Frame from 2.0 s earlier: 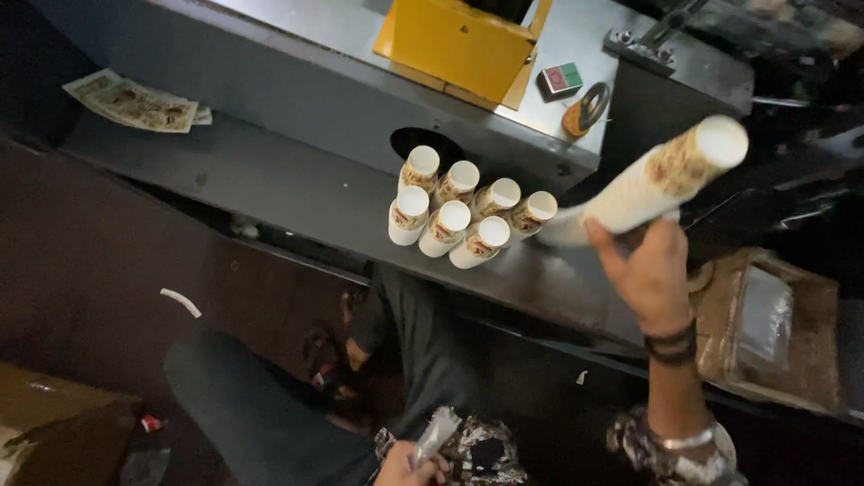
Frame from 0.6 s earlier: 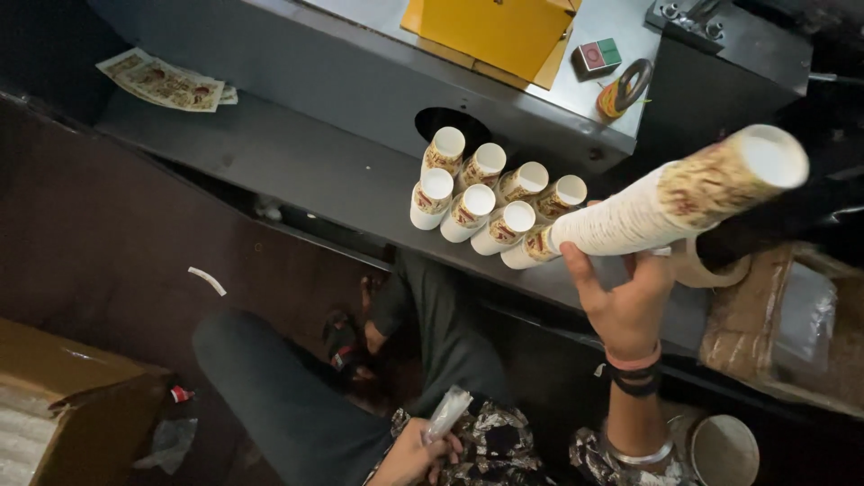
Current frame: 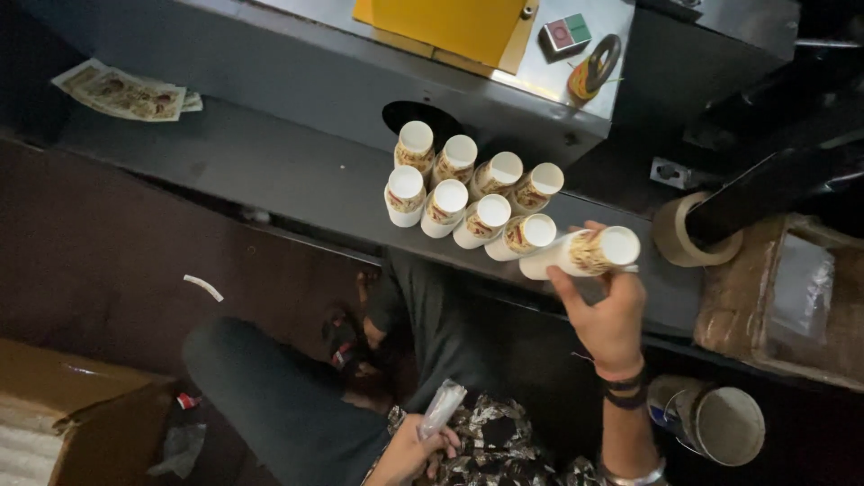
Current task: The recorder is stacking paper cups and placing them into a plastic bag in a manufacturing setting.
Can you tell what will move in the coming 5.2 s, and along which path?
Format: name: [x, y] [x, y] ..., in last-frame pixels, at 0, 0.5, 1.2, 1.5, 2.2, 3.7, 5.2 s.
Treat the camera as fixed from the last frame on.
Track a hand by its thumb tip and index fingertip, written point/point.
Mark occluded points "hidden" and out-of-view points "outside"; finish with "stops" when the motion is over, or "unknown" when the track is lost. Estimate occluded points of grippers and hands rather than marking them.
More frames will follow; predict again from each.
stack of paper cups: [587, 252] [603, 244] [601, 210] [611, 196] stops
stack of paper cups: [543, 263] [551, 255] [551, 255] [551, 255] [551, 255] [571, 239] [567, 246]
bundle of clear plastic bags: [440, 410] [439, 411] [440, 411] [433, 416] [433, 410] [432, 408] [416, 349]
left hand: [445, 440]/[455, 443] [442, 443]/[453, 445] [443, 443]/[452, 446] [433, 437]/[444, 441] [435, 442]/[443, 445] [438, 438]/[446, 440] [403, 332]/[396, 316]
right hand: [554, 270]/[588, 228] [560, 268]/[600, 223] [591, 222]/[635, 189] [610, 223]/[660, 193] [620, 251]/[651, 213] [571, 255]/[590, 234] [434, 352]/[442, 306]

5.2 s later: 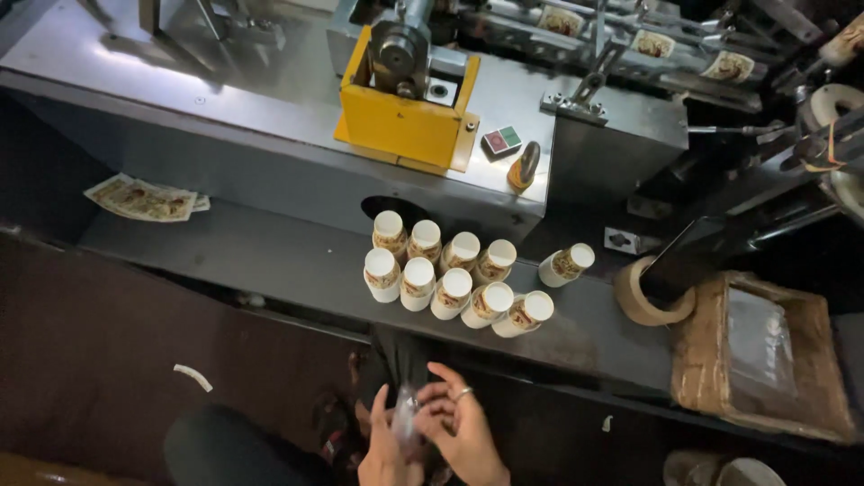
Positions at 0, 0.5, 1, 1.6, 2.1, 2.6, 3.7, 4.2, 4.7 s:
stack of paper cups: [524, 315] [524, 315] [524, 315] [524, 315] [524, 315] [524, 315] [405, 472] [395, 476] hidden
bundle of clear plastic bags: [405, 421] [386, 438] [376, 437] [355, 440] [387, 441] [438, 404] [363, 434] hidden hidden
left hand: [394, 406]/[389, 391] [388, 435]/[395, 424] [382, 449]/[385, 450] [396, 440]/[398, 438] unknown
right hand: [418, 421]/[426, 375] [408, 413]/[401, 398] [421, 403]/[420, 410] [404, 407]/[400, 407] [415, 453]/[420, 452] [514, 409]/[508, 408] outside [377, 475]/[371, 470] [390, 415]/[384, 402]

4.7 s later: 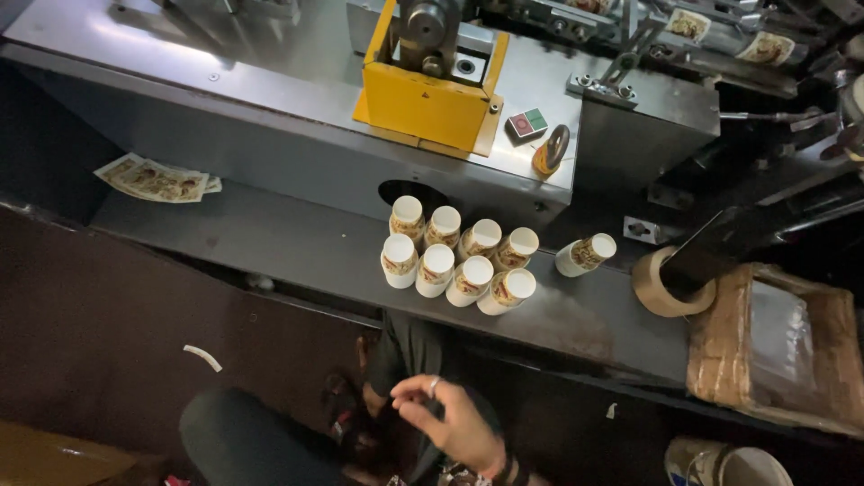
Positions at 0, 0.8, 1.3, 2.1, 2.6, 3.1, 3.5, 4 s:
stack of paper cups: [506, 290] [506, 290] [506, 290] [506, 290] [506, 290] [506, 290] [506, 290] [445, 409]
bundle of clear plastic bags: hidden [342, 447] [362, 448] [356, 437] [362, 433] [439, 468] [434, 323] [432, 362]
left hand: [364, 473]/[346, 445] [375, 437]/[376, 445] [379, 437]/[390, 459] [390, 433]/[399, 426] [397, 438]/[400, 444] unknown
right hand: [401, 411]/[394, 397] [392, 427]/[395, 427] [404, 414]/[401, 412] [393, 418]/[382, 412] [408, 438]/[412, 451] outside [525, 290]/[525, 280] [475, 364]/[471, 362]

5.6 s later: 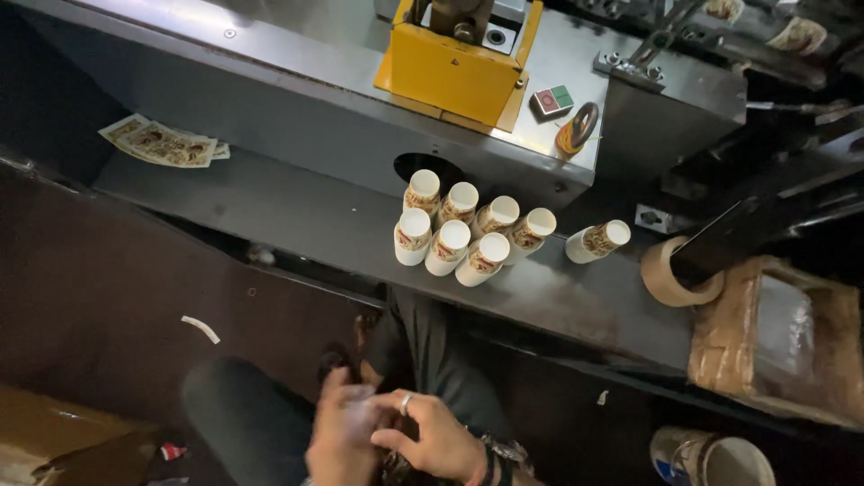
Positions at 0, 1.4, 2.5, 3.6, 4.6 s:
stack of paper cups: [483, 258] [483, 258] [483, 258] [483, 258] [405, 458]
bundle of clear plastic bags: [356, 412] [358, 402] [353, 427] [411, 318] [379, 408]
left hand: [357, 413]/[328, 375] [399, 399]/[402, 392] [396, 425]/[395, 420] [454, 335]/[463, 332] [401, 425]/[405, 413]
right hand: [380, 432]/[375, 410] [406, 382]/[393, 370] [412, 382]/[414, 393] [492, 311]/[486, 310] [410, 417]/[406, 439]

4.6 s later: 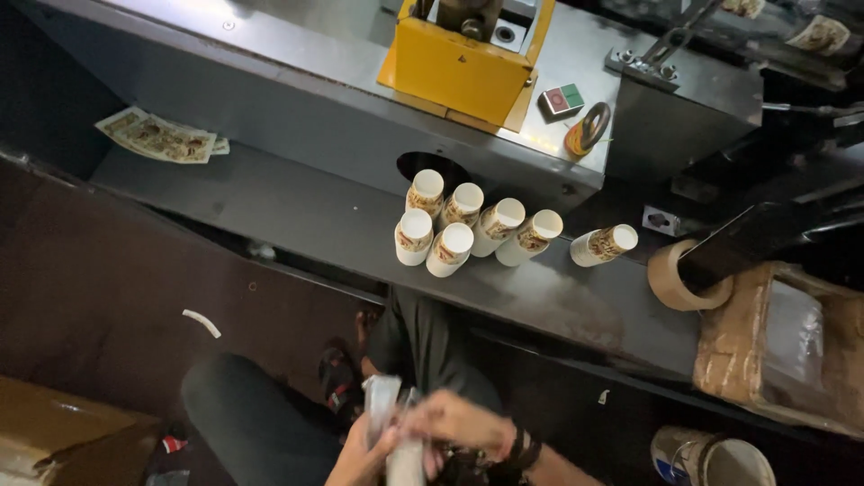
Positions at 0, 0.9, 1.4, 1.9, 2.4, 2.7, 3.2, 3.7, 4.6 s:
stack of paper cups: [451, 250] [451, 250] [451, 250] [451, 250] [451, 250] [451, 250] [451, 250] [451, 250] [411, 379]
bundle of clear plastic bags: [381, 408] [391, 399] [397, 394] [401, 419] [385, 400] [347, 395] [373, 412] [434, 461] [410, 350]
right hand: [412, 419]/[408, 441] [406, 391]/[399, 381] [396, 415]/[402, 416] [406, 401]/[415, 402] [415, 389]/[417, 397] [415, 403]/[397, 414] [426, 386]/[420, 407] [447, 477]/[430, 467] [446, 339]/[445, 329]

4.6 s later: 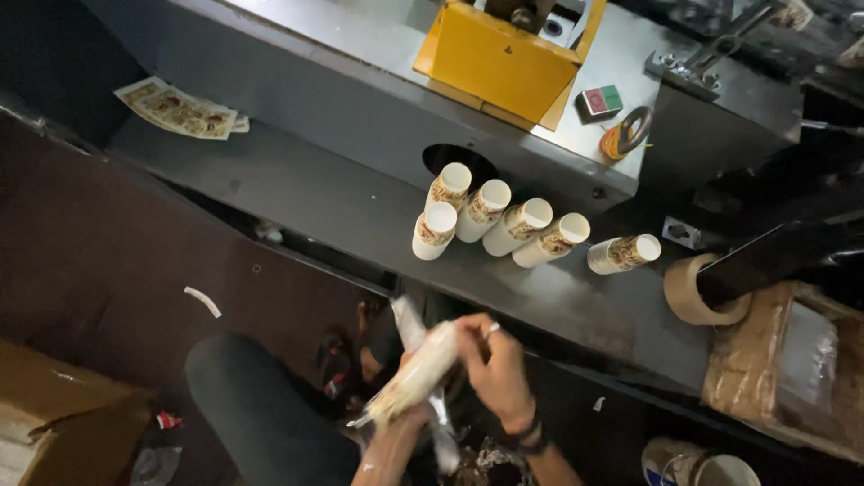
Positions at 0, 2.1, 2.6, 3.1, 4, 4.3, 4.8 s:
tall stack of paper cups: hidden hidden hidden [357, 407] [535, 266] [500, 228] [481, 208]
bundle of clear plastic bags: [416, 344] hidden [317, 321] [249, 332] [377, 356] [354, 349] [362, 352]

